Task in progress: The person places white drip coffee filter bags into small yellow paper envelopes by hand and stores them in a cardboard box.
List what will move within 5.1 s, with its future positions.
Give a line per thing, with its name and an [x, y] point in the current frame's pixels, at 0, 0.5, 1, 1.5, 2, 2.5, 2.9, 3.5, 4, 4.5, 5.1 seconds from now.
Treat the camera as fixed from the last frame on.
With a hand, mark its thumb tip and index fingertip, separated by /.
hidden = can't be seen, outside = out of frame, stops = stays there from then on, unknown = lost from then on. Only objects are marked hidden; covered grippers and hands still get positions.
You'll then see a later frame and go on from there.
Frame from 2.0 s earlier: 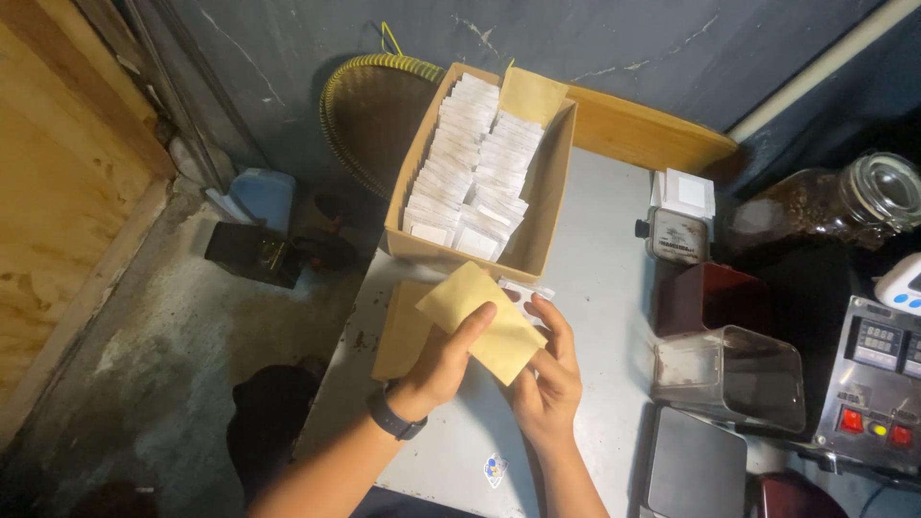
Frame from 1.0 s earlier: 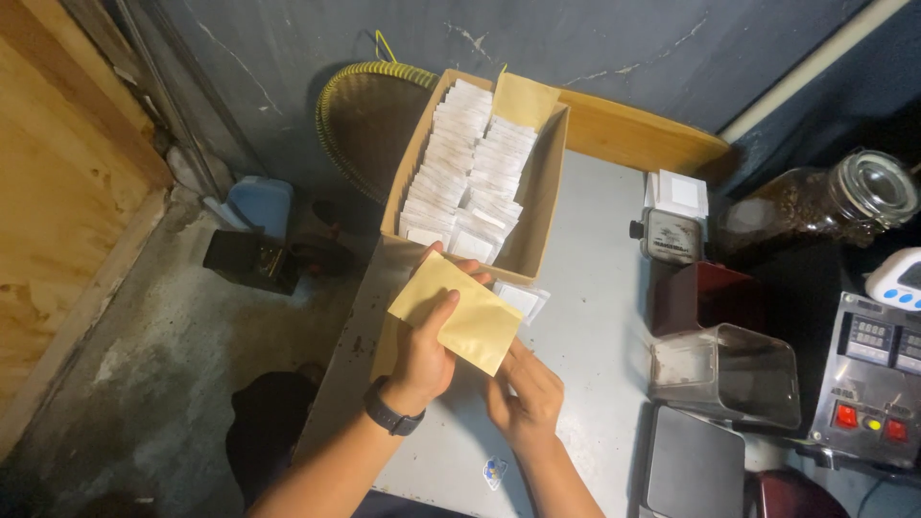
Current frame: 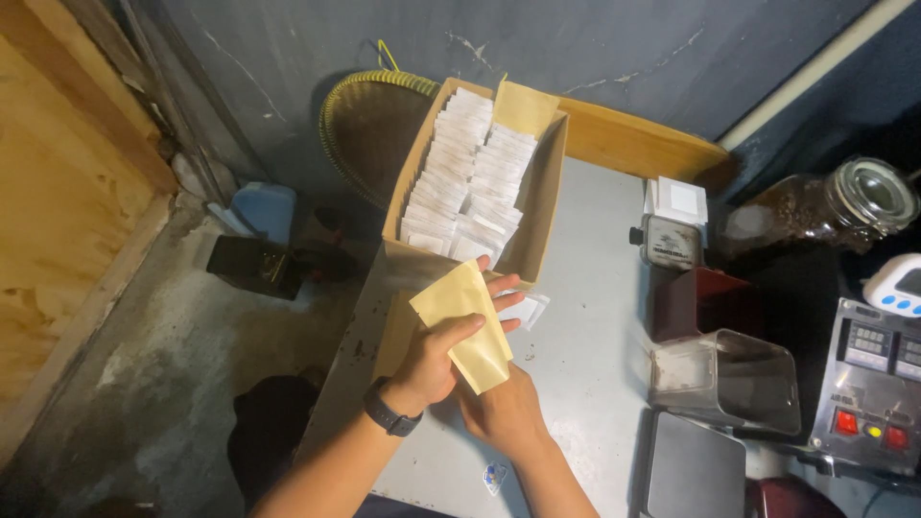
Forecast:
yellow paper envelope: [463, 324] [465, 326] [464, 325] [460, 323] [429, 299] [426, 299] [426, 295] [428, 297] [458, 309] [470, 316] [474, 319]
white drip coffee filter bag: [524, 308] [524, 308] [524, 308] [524, 308] [524, 308] [515, 308] [518, 316] [518, 370] [536, 356] [553, 352] [557, 354]
left hand: [481, 314]/[493, 258] [490, 316]/[500, 266] [483, 309]/[496, 266] [481, 307]/[490, 264] [440, 277]/[441, 246] [433, 273]/[433, 241] [430, 273]/[431, 241] [433, 278]/[437, 241] [453, 298]/[468, 257] [471, 310]/[483, 271] [473, 313]/[489, 277]
right hand: [470, 388]/[469, 375] [454, 384]/[463, 363] [448, 387]/[460, 356] [450, 389]/[460, 356] [486, 361]/[480, 353] [516, 312]/[568, 290] [515, 324]/[533, 315] [514, 367]/[542, 322] [530, 349]/[540, 328] [528, 359]/[550, 326] [520, 363]/[555, 325]

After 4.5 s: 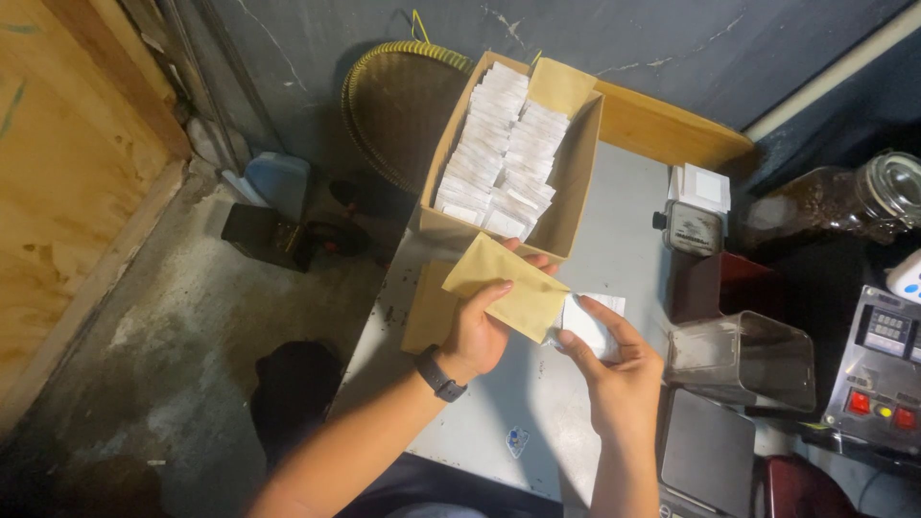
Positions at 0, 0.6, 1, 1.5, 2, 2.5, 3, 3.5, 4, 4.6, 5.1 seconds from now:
yellow paper envelope: [507, 288] [511, 291] [513, 292] [517, 295] [518, 294] [520, 294] [520, 294] [521, 294] [522, 292] [532, 299] [540, 307]
white drip coffee filter bag: [589, 325] [594, 326] [596, 325] [599, 329] [598, 331] [594, 330] [590, 331] [589, 331] [598, 332] [611, 333] [618, 339]
left hand: [510, 281]/[520, 245] [511, 285]/[525, 251] [510, 284]/[527, 257] [515, 289]/[534, 264] [519, 295]/[537, 265] [519, 293]/[540, 270] [491, 269]/[542, 267] [491, 267]/[544, 265] [492, 273]/[538, 265] [512, 288]/[549, 279] [528, 302]/[565, 296]
right hand: [561, 332]/[582, 301] [555, 334]/[588, 301] [560, 334]/[591, 301] [564, 337]/[594, 305] [565, 335]/[586, 309] [568, 333]/[584, 313] [565, 335]/[585, 313] [564, 334]/[584, 315] [569, 333]/[590, 314] [586, 340]/[603, 315] [575, 341]/[610, 325]

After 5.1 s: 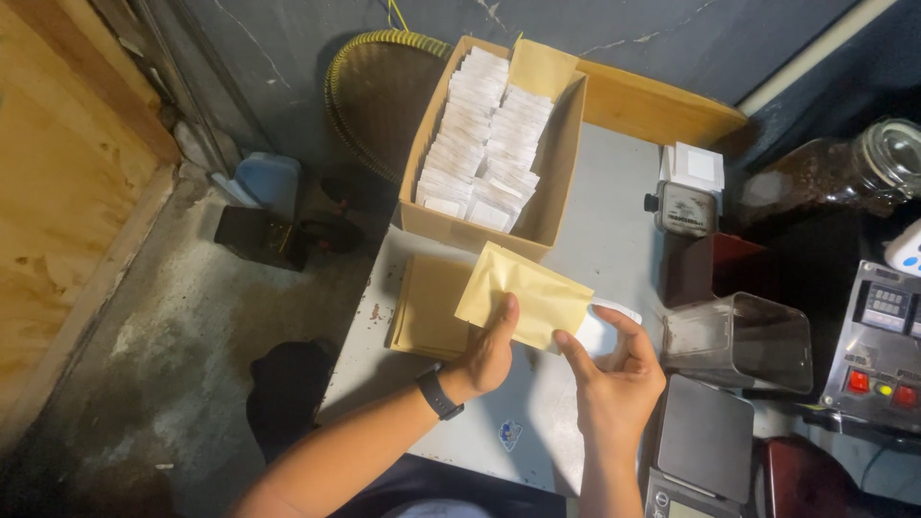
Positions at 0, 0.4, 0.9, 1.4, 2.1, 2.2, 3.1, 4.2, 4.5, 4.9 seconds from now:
yellow paper envelope: [525, 298] [573, 312] [551, 332] [532, 325] [514, 323] [512, 322] [523, 324] [579, 323] [559, 320] [560, 311]
white drip coffee filter bag: [603, 328] [650, 356] [577, 387] [539, 393] [539, 379] [536, 378] [540, 382] [603, 373] [593, 362] [589, 359]
left hand: [510, 294]/[551, 285] [535, 292]/[583, 319] [526, 281]/[570, 335] [519, 288]/[565, 323] [514, 302]/[554, 314] [513, 302]/[554, 313] [527, 312]/[572, 323] [562, 334]/[573, 374] [571, 368]/[542, 373] [562, 367]/[547, 372]
right hand: [562, 331]/[597, 314] [610, 345]/[639, 337] [586, 368]/[587, 364] [532, 385]/[544, 376] [546, 378]/[535, 360] [530, 375]/[532, 360] [548, 375]/[539, 359] [599, 363]/[594, 357] [588, 375]/[577, 350] [584, 379]/[572, 349]

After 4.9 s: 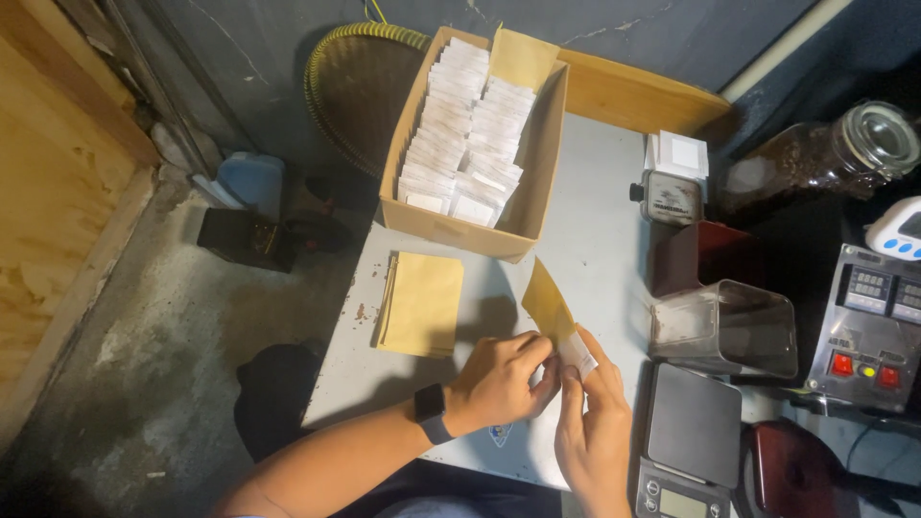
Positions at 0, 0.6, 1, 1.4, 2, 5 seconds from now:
yellow paper envelope: [547, 305] [552, 317] [553, 338] [552, 350] [563, 393] hidden
left hand: [551, 361]/[536, 367] [557, 373]/[539, 382] [562, 392]/[549, 402] [562, 408]/[550, 409] [561, 408]/[577, 350] [517, 115]/[517, 116]
right hand: [573, 372]/[560, 342] [572, 378]/[565, 366] [597, 389]/[586, 410] [598, 397]/[583, 413] [612, 411]/[603, 420] unknown

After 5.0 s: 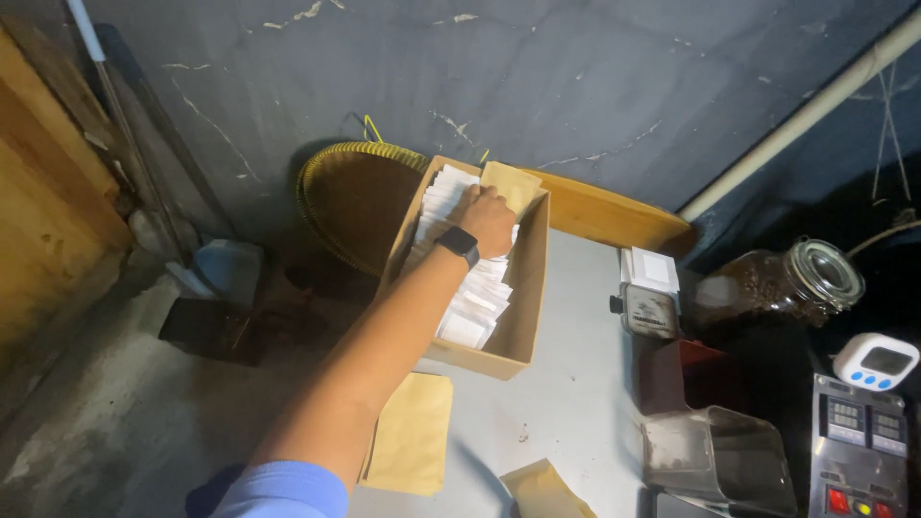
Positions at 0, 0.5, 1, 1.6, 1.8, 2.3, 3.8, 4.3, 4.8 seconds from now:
yellow paper envelope: hidden [612, 365] [617, 218] [521, 188] [514, 184] [512, 184] [509, 194] stops
left hand: [503, 231]/[502, 230] [513, 234]/[502, 236] [516, 238]/[508, 227] [508, 240]/[502, 233] [505, 238]/[500, 234] [505, 239]/[500, 233] [405, 494]/[415, 445] [405, 461]/[407, 461] [412, 448]/[394, 460]

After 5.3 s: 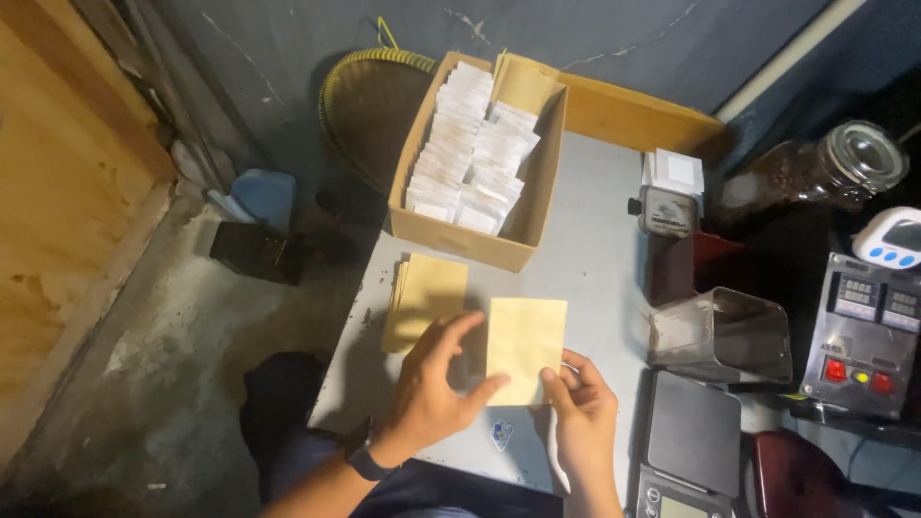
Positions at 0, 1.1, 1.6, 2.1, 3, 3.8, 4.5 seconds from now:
yellow paper envelope: [525, 351] [526, 355] [517, 359] [516, 367] [537, 366] [516, 385] [512, 377]
left hand: [506, 377]/[483, 318] [545, 398]/[533, 395] [539, 400]/[527, 405] [547, 405]/[548, 398] [543, 393]/[534, 340] [516, 336]/[516, 302] [521, 335]/[525, 310]
right hand: [547, 371]/[551, 355] [549, 401]/[546, 388] [550, 404]/[560, 397] [562, 416]/[551, 391] [578, 410]/[569, 403] [523, 434]/[533, 452] [516, 431]/[517, 425]

